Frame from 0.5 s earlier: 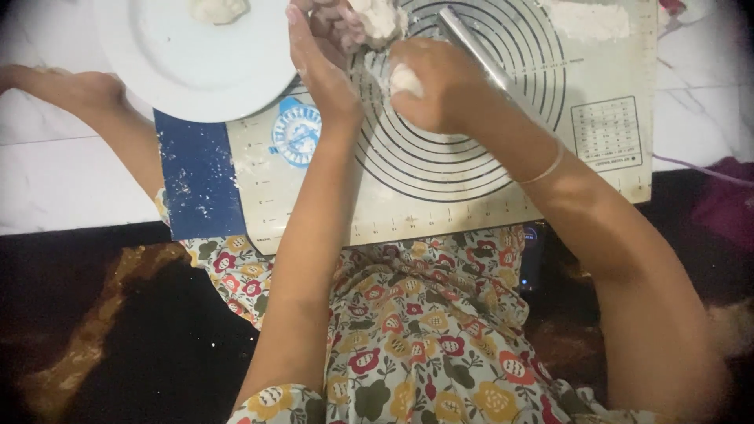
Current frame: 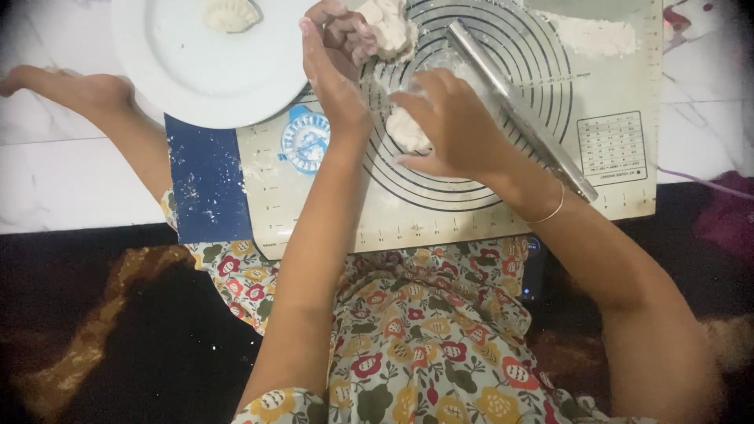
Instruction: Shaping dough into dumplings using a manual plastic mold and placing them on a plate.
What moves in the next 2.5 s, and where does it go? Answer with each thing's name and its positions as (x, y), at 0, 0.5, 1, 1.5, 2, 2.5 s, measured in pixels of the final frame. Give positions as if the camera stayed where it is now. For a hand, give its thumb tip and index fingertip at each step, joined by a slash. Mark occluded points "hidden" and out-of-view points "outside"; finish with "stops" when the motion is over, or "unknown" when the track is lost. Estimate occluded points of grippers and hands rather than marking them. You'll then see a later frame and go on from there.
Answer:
small white dough ball: (408, 128) (396, 139) (391, 137) stops
left hand: (306, 30)/(344, 12) (308, 33)/(345, 6) (330, 33)/(372, 24) (334, 32)/(374, 23) (331, 35)/(371, 17) (315, 35)/(348, 13)
right hand: (400, 154)/(394, 96) (382, 150)/(383, 129) (376, 142)/(383, 127) (376, 140)/(378, 122) (380, 135)/(383, 122) (378, 145)/(389, 122)

